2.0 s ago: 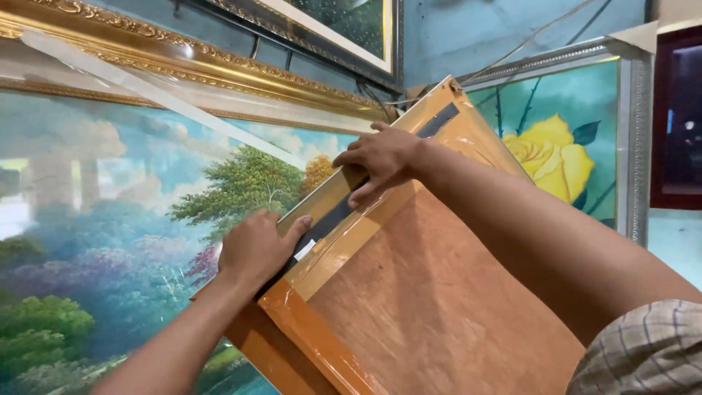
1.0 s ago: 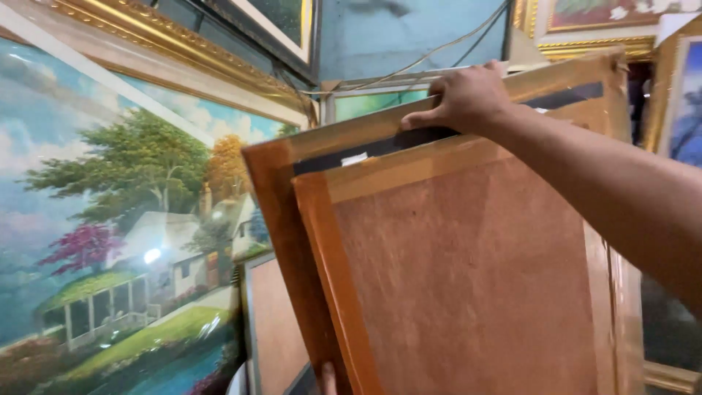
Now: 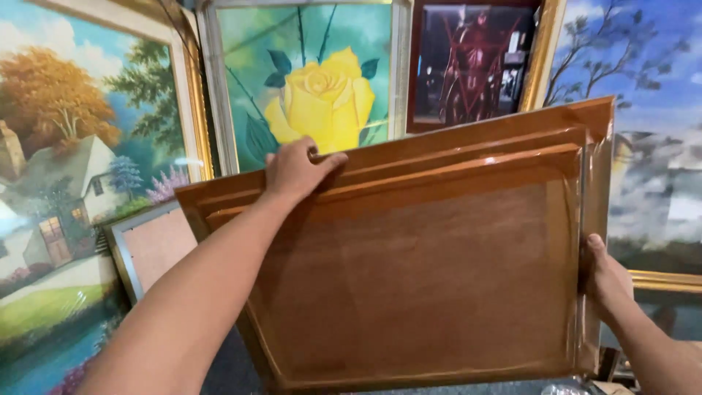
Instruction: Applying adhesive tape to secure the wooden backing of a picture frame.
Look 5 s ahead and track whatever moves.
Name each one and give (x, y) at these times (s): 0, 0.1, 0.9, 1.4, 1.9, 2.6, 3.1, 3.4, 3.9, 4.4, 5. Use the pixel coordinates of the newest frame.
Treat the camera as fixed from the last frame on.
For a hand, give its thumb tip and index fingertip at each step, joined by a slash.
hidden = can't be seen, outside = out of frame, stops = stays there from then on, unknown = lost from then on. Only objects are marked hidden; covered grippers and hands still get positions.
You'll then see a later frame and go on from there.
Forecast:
large picture frame with taped plywood backing: (406, 269) (411, 275) (405, 315) (381, 376) (375, 359) (366, 348) stops
left hand: (345, 158)/(308, 169) (326, 156)/(297, 160) (257, 263)/(250, 307) (254, 335)/(230, 362) (262, 345)/(243, 363) (288, 383)/(266, 371) outside outside outside outside outside
right hand: (597, 238)/(581, 266) (597, 241)/(584, 270) (571, 298)/(576, 331) (539, 372)/(541, 391) (501, 341)/(513, 362) (469, 394)/(497, 388) outside outside outside outside outside

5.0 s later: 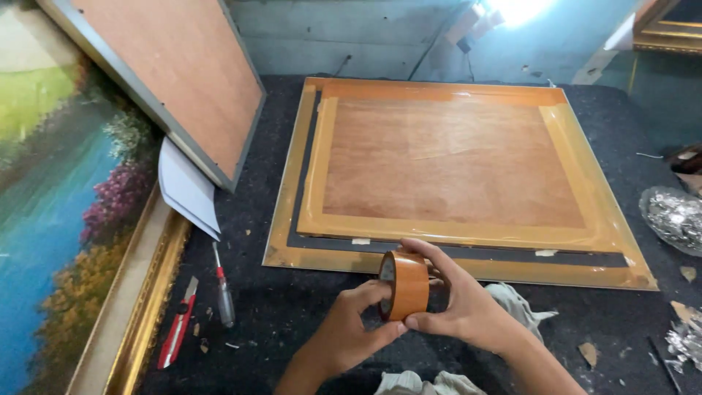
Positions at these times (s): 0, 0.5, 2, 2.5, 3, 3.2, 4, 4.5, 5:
roll of brown packing tape: (404, 285) (443, 275) (447, 278) (414, 269) (437, 273) (415, 267) (461, 254) (477, 269) (483, 269)
left hand: (407, 323)/(410, 295) (446, 308)/(449, 295) (457, 318)/(461, 294) (425, 300)/(428, 283) (438, 305)/(450, 288) (432, 280)/(422, 281) (474, 258)/(455, 257) (498, 286)/(484, 295) (504, 282)/(500, 263)
right hand: (404, 318)/(401, 242) (462, 301)/(468, 276) (486, 273)/(485, 240) (499, 257)/(493, 260) (472, 276)/(471, 251) (480, 279)/(475, 268) (658, 259)/(655, 257) (644, 273)/(645, 267) (633, 265)/(635, 263)

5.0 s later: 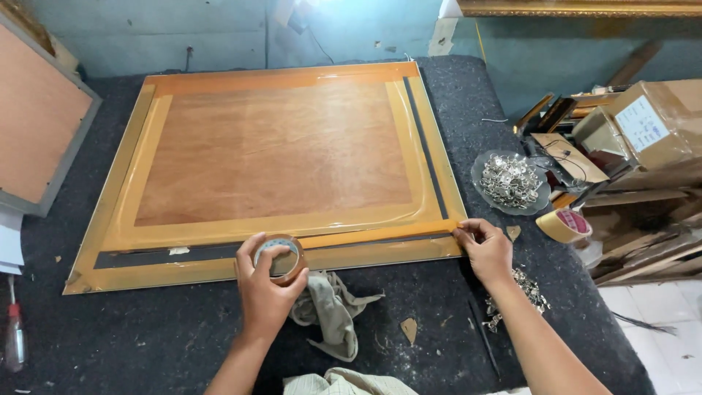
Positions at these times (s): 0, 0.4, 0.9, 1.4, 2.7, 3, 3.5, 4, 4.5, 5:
roll of brown packing tape: (279, 260) (285, 256) (285, 256) (284, 257) (24, 265) (21, 257) (12, 254) (25, 249) stops
left hand: (303, 270)/(290, 251) (308, 267)/(291, 241) (308, 266)/(290, 239) (311, 270)/(298, 261) (50, 292)/(37, 273) (51, 274)/(38, 276) (46, 272)/(35, 273) (54, 270)/(42, 267) outside outside
right hand: (455, 231)/(459, 228) (454, 228)/(461, 212) (446, 216)/(449, 200) (453, 229)/(443, 209) (239, 248)/(233, 211) (116, 263)/(117, 230) (113, 259)/(125, 238) (105, 257)/(120, 227) (75, 277)/(76, 246) outside

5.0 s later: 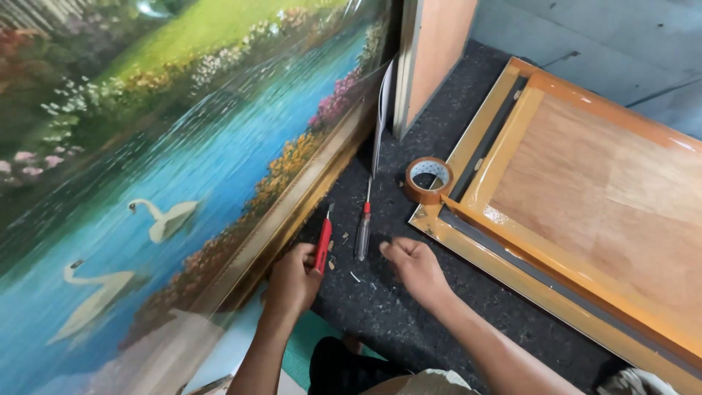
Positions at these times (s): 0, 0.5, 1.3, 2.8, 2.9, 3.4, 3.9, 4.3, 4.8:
roll of brown packing tape: (428, 180) (428, 180) (428, 180) (377, 204) stops
red utility knife: (324, 241) (444, 250) (443, 254) (448, 276) stops
left hand: (317, 269)/(325, 254) (424, 252)/(432, 254) (436, 201)/(431, 154) (436, 207)/(441, 202) (438, 204)/(440, 204) (455, 199)/(454, 199) (460, 204)/(458, 205) (472, 206)/(459, 206) (477, 203)/(454, 210)
right hand: (382, 244)/(407, 265) (433, 238)/(428, 249) (446, 232)/(431, 240) (455, 257)/(464, 241) stops

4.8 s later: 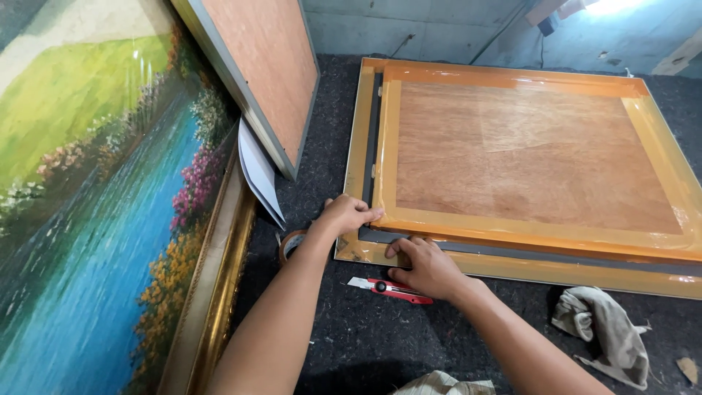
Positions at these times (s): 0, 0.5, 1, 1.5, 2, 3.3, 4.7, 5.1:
left hand: (383, 211)/(369, 225) (378, 212)/(369, 230) (492, 255)/(476, 275) (621, 291)/(605, 293) outside outside outside (693, 259)/(699, 257)
right hand: (389, 275)/(392, 256) (410, 283)/(406, 270) (577, 281)/(594, 310) outside outside outside outside outside

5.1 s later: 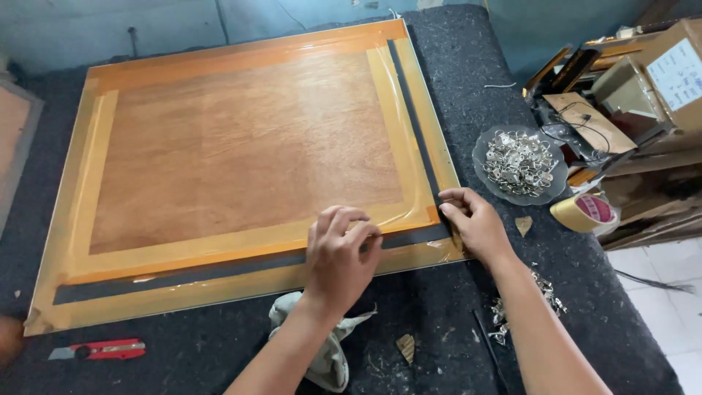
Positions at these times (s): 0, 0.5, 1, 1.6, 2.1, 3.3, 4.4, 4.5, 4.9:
grey cloth rag: (318, 342) (318, 342) (318, 342) (286, 330) (308, 262) (322, 259) (111, 296) (175, 289) (152, 288)
left hand: (375, 239)/(375, 238) (308, 245)/(301, 243) (307, 237)/(295, 214) (274, 299)/(264, 260) (262, 296)/(239, 254) (207, 311)/(144, 264) (89, 327)/(48, 286) (81, 328)/(41, 286) (77, 327)/(31, 288)
right hand: (443, 208)/(440, 196) (429, 224)/(433, 218) (424, 214)/(438, 194) (302, 333)/(287, 295) (314, 269)/(317, 234) (321, 259)/(321, 234) (143, 292)/(114, 274) (197, 289)/(174, 265) (175, 286)/(152, 267)

